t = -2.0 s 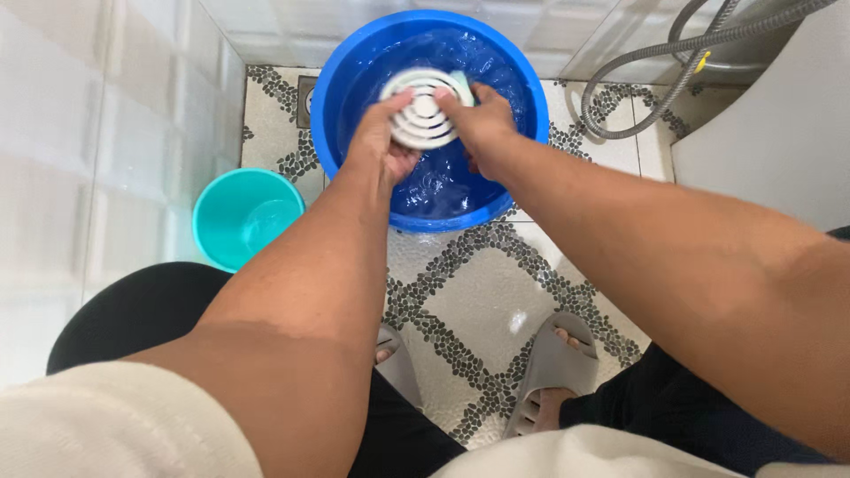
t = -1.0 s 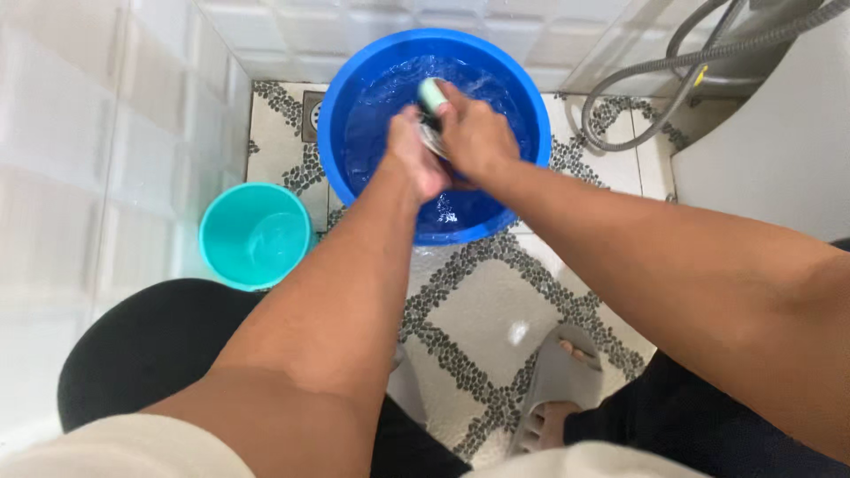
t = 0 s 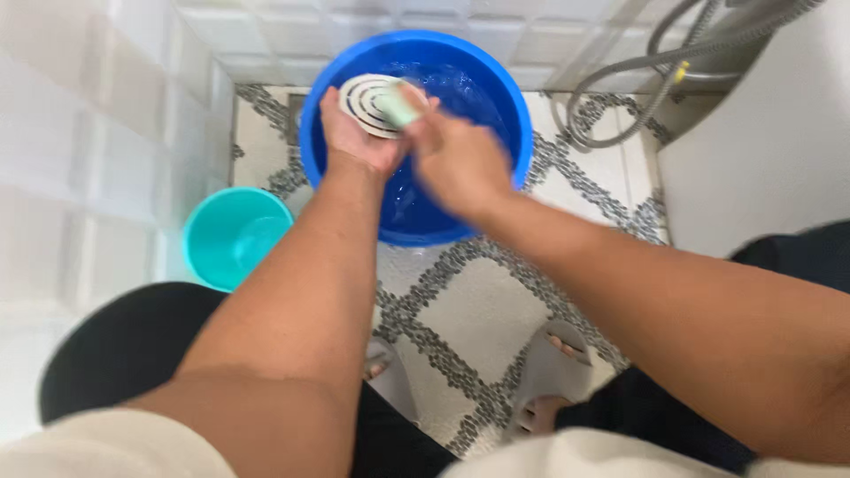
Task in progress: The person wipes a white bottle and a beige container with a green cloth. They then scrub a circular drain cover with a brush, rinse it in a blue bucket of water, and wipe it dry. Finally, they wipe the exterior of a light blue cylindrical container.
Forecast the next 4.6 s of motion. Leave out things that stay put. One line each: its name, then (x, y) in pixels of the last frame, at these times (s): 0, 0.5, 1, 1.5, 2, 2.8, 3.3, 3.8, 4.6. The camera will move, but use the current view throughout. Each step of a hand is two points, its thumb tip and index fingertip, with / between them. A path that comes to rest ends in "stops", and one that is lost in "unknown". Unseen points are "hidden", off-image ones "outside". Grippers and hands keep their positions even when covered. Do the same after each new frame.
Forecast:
round cream slotted drain cover: (377, 105) (431, 122) (417, 111) (394, 66) (392, 59) (405, 87) (402, 117) (415, 131) hidden
mint green scrub brush: (401, 112) (469, 168) (448, 94) (466, 58) (509, 53) (501, 105) (511, 114) (548, 102) (750, 39)
left hand: (333, 87)/(390, 67) (414, 110)/(411, 104) (370, 74)/(427, 77) (347, 15)/(419, 36) outside/(403, 36) (452, 87)/(373, 19) (436, 122)/(378, 93) (437, 110)/(423, 122) outside
right hand: (418, 121)/(412, 79) (454, 136)/(451, 141) (438, 107)/(439, 75) (455, 48)/(452, 57) (505, 70)/(496, 105) (539, 82)/(522, 101) (528, 113)/(514, 137) (555, 96)/(539, 129) (629, 32)/(629, 43)

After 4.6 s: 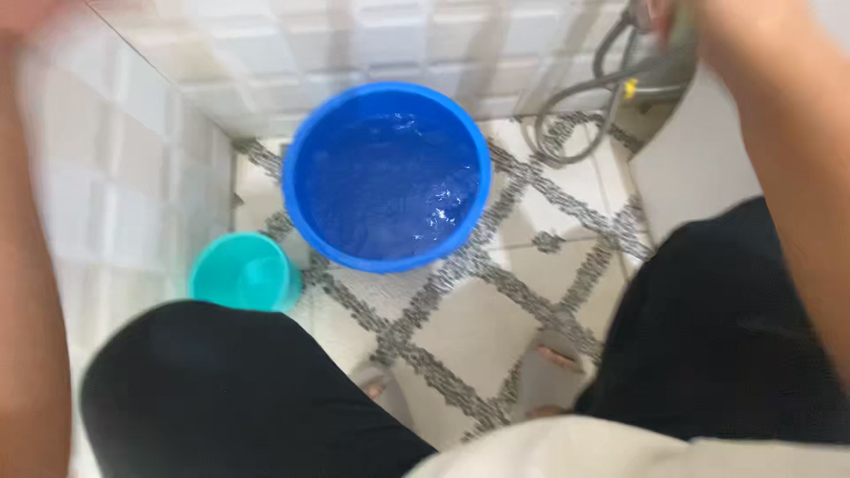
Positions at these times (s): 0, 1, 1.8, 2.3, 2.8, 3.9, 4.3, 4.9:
mint green scrub brush: (683, 24) hidden outside outside stops

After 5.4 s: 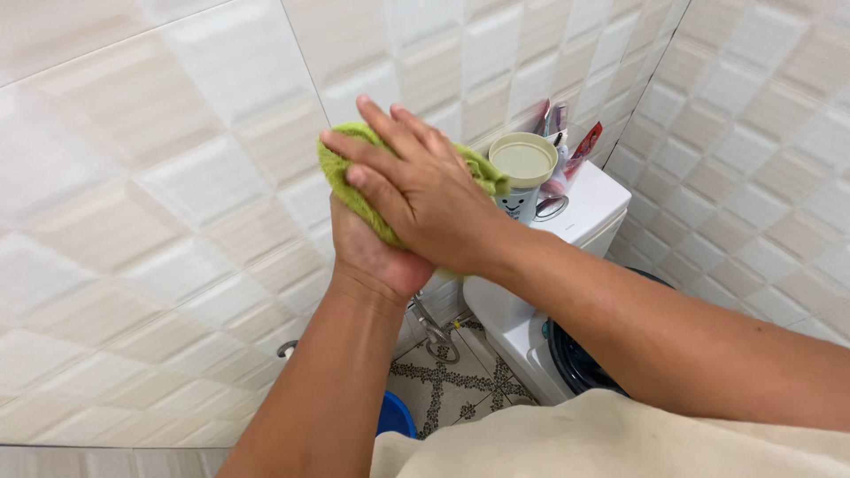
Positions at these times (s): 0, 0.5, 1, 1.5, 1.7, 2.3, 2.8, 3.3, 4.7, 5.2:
round cream slotted drain cover: (440, 155) (417, 171) (381, 134) (408, 114) (433, 80) (436, 131) (409, 141) (385, 123) (409, 159) (409, 160)
green cloth: (365, 166) (487, 182) (348, 144) (455, 190) (469, 174) (456, 258) (442, 236) (511, 182) (454, 180) (439, 167)
left hand: (330, 140)/(397, 116) (327, 132)/(418, 114) (322, 126)/(391, 108) (320, 76)/(384, 65) (356, 114)/(421, 82) (401, 136)/(440, 150) (368, 125)/(410, 111) (331, 102)/(378, 84) (363, 108)/(449, 95) (368, 111)/(458, 102)
right hand: (352, 174)/(332, 132) (500, 107)/(478, 122) (356, 167)/(340, 132) (451, 119)/(440, 116) (484, 101)/(453, 100) (458, 107)/(422, 109) (463, 95)/(412, 118) (497, 116)/(506, 116) (433, 136)/(428, 121) (415, 145)/(402, 127)

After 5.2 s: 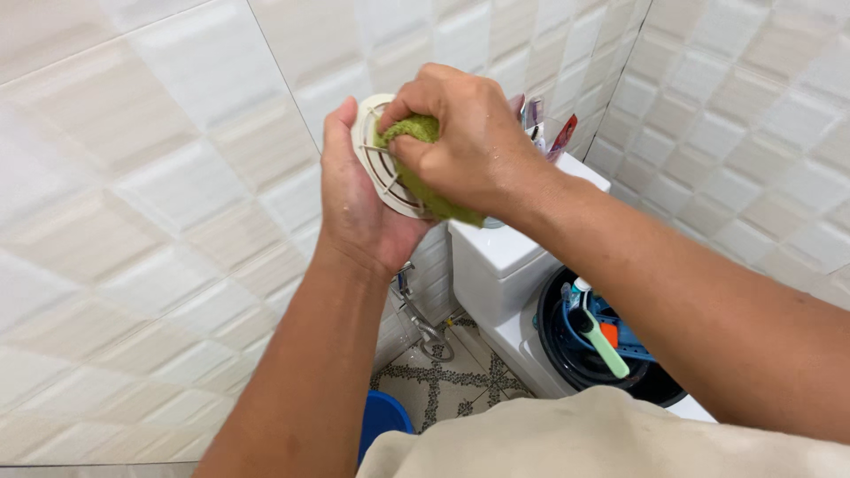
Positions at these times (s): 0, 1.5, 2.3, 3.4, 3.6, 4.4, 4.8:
round cream slotted drain cover: (397, 157) (385, 111) (371, 87) (386, 87) (384, 83) (423, 83) (480, 134)
green cloth: (425, 159) (465, 186) (456, 198) (481, 187) (463, 195) (496, 184) (590, 124)
left hand: (353, 109)/(443, 96) (304, 68)/(385, 54) (284, 42)/(363, 8) (310, 51)/(373, 24) (318, 41)/(358, 21) (361, 43)/(407, 20) (396, 72)/(488, 83)
right hand: (401, 141)/(388, 123) (436, 155)/(425, 136) (443, 137)/(442, 119) (457, 112)/(471, 118) (449, 119)/(459, 126) (495, 107)/(504, 100) (532, 83)/(524, 75)

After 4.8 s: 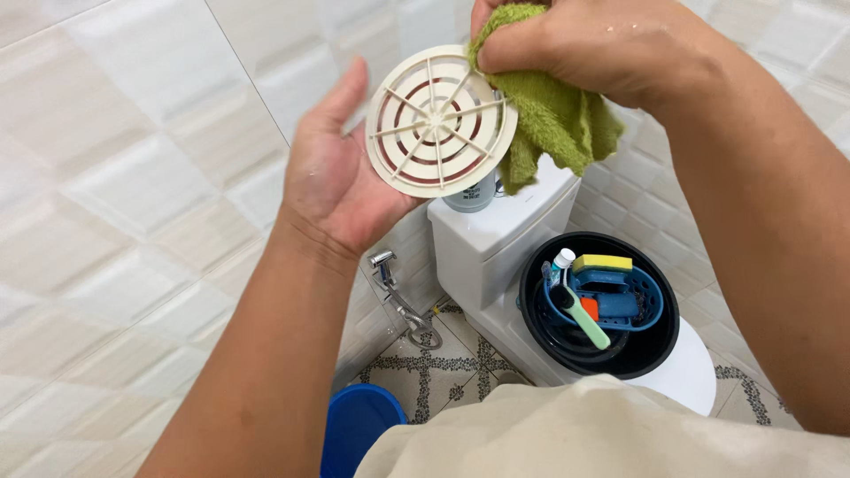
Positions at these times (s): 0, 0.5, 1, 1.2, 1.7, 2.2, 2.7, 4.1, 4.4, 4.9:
round cream slotted drain cover: (438, 121) (379, 85) (397, 143) (412, 157) (440, 181) (602, 94) (596, 68) (391, 183) (380, 175) (372, 183)
green cloth: (547, 104) (451, 183) (472, 192) (370, 144) (543, 190) (618, 196) (623, 168) (489, 202) (488, 196) (475, 226)
round beige dish: hidden hidden hidden (478, 133) (478, 133) (477, 115) (449, 127) (386, 182) (376, 172) (370, 177)
left hand: (344, 59)/(443, 67) (299, 71)/(360, 32) (333, 86)/(407, 81) (326, 118)/(413, 96) (407, 159)/(432, 172) (456, 103)/(459, 137) (434, 139)/(424, 136) (384, 201)/(353, 190) (321, 160)/(352, 164) (299, 165)/(376, 147)
right hand: (486, 64)/(477, 57) (442, 104)/(451, 99) (427, 135)/(432, 130) (370, 137)/(379, 100) (522, 138)/(514, 115) (624, 116)/(600, 126) (625, 83)/(595, 116) (418, 156)/(433, 159) (408, 167)/(402, 123) (398, 203)/(385, 152)

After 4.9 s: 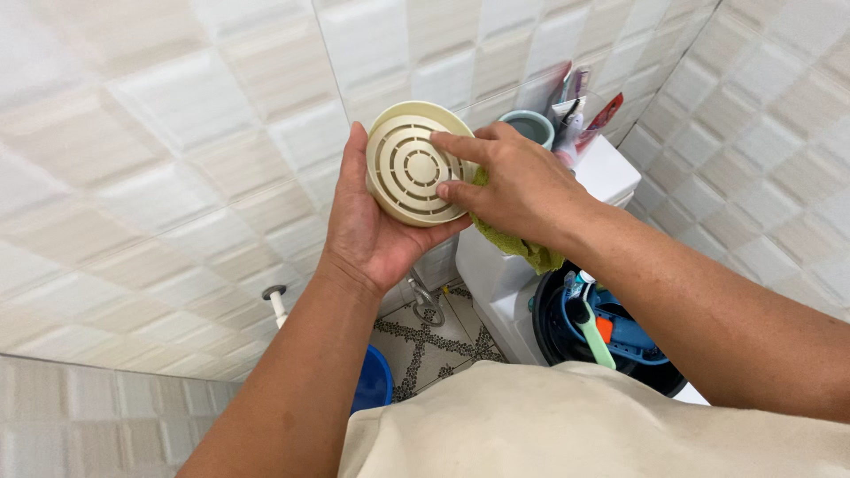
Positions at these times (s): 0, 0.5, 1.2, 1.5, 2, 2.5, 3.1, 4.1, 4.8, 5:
round cream slotted drain cover: (420, 167) (397, 188) (472, 164) (478, 157) (477, 167) (474, 190) hidden hidden hidden hidden
green cloth: (515, 236) (568, 209) (633, 269) (677, 253) (623, 104) (312, 234) (367, 134) (411, 137) (384, 133) (505, 128)
round beige dish: (421, 162) (397, 186) (473, 162) (479, 158) (477, 167) (474, 188) hidden hidden hidden hidden
light blue cylindrical container with a smiley face: (526, 135) (521, 159) (598, 202) (627, 170) (497, 177) (361, 260) (364, 204) (376, 173) (365, 169) (420, 152)
left hand: (350, 132)/(433, 129) (325, 161)/(397, 163) (444, 169)/(447, 176) (471, 156)/(449, 169) (456, 116)/(489, 134) (249, 163)/(325, 144) (265, 138)/(349, 141) (328, 115)/(357, 142) (331, 103)/(348, 135) (341, 99)/(410, 116)
right hand: (441, 193)/(441, 135) (526, 163)/(547, 121) (603, 224)/(612, 219) (638, 199)/(646, 195) (605, 37)/(570, 58) (266, 149)/(252, 96) (370, 113)/(353, 103) (411, 93)/(403, 118) (386, 138)/(399, 85) (466, 74)/(430, 93)

